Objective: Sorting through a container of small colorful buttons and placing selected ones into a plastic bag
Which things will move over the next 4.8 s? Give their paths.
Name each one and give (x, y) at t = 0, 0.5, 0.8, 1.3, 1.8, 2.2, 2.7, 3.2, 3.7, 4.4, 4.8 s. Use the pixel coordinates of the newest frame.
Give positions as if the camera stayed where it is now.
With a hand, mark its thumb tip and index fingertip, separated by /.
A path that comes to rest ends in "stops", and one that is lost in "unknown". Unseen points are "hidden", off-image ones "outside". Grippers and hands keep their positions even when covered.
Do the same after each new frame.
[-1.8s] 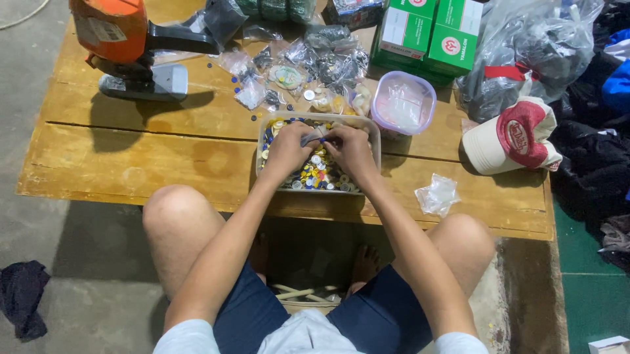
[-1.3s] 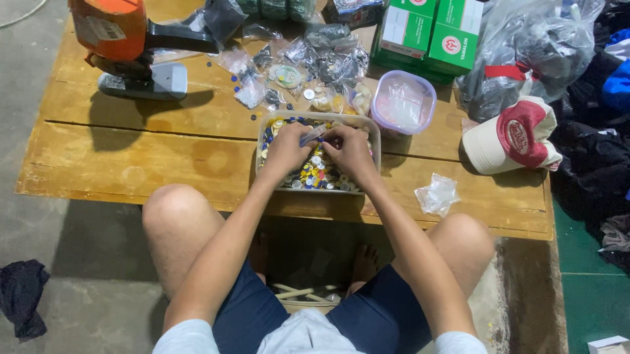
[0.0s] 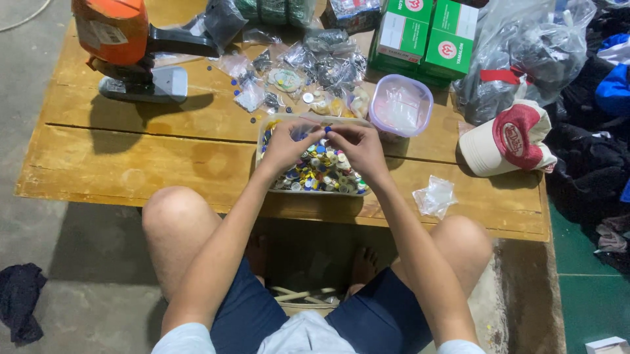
small clear plastic bag: (306, 133) (322, 138) (325, 143) (329, 145) (305, 132) (309, 137) (310, 132) (302, 133) (306, 132) (311, 133) (315, 134)
small blue button: (328, 130) (343, 126) (345, 128) hidden hidden hidden hidden hidden hidden hidden hidden
left hand: (325, 131)/(322, 126) (325, 127)/(337, 129) (334, 141)/(339, 124) (329, 131)/(342, 142) (311, 135)/(314, 134) (309, 143)/(311, 143) (307, 140)/(310, 141) (318, 144)/(301, 131) (313, 147)/(304, 134) (320, 148)/(310, 134) (323, 149)/(314, 132)
right hand: (325, 134)/(326, 126) (342, 128)/(341, 120) (345, 133)/(343, 122) (343, 142)/(338, 138) (347, 145)/(344, 140) (336, 164)/(331, 161) (330, 151)/(321, 138) (332, 146)/(323, 128) (327, 142)/(328, 140) (334, 149)/(326, 142) (328, 151)/(330, 145)

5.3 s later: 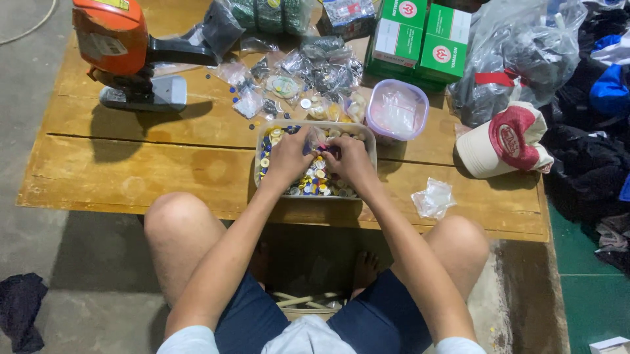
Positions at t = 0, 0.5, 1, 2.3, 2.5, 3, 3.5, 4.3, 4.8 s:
small clear plastic bag: (313, 140) (314, 139) (306, 136) (302, 131) (311, 135) (318, 144) (317, 144) (297, 132) (298, 126)
small blue button: hidden hidden (326, 145) (331, 135) (336, 127) (328, 139) (327, 137) hidden hidden
left hand: (319, 155)/(311, 135) (319, 155)/(312, 137) (322, 149)/(312, 139) (323, 143)/(315, 135) (325, 145)/(315, 127) (325, 151)/(319, 133) (326, 155)/(318, 134) (317, 130)/(309, 133) (311, 124)/(305, 126)
right hand: (324, 156)/(327, 145) (324, 150)/(325, 146) (328, 144)/(327, 139) (330, 138)/(332, 130) (336, 131)/(337, 123) (330, 144)/(328, 132) (330, 142)/(329, 133) (326, 155)/(329, 147) (323, 148)/(324, 139)

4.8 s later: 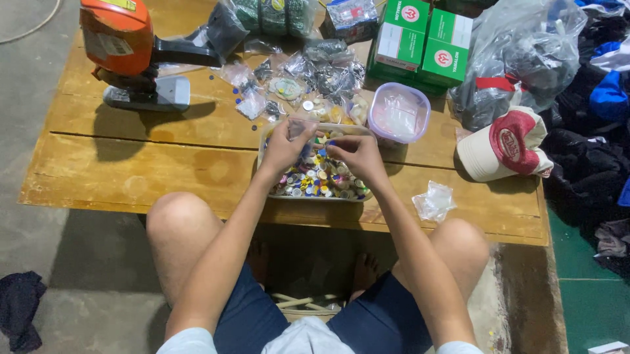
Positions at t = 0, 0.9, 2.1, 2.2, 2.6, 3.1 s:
small clear plastic bag: (300, 128) (307, 138) (304, 136) (310, 142) (308, 143) (305, 141)
left hand: (313, 126)/(308, 128) (327, 141)/(325, 135) (318, 136)/(318, 125) (327, 142)/(325, 134) (326, 145)/(321, 138) (325, 145)/(318, 138)

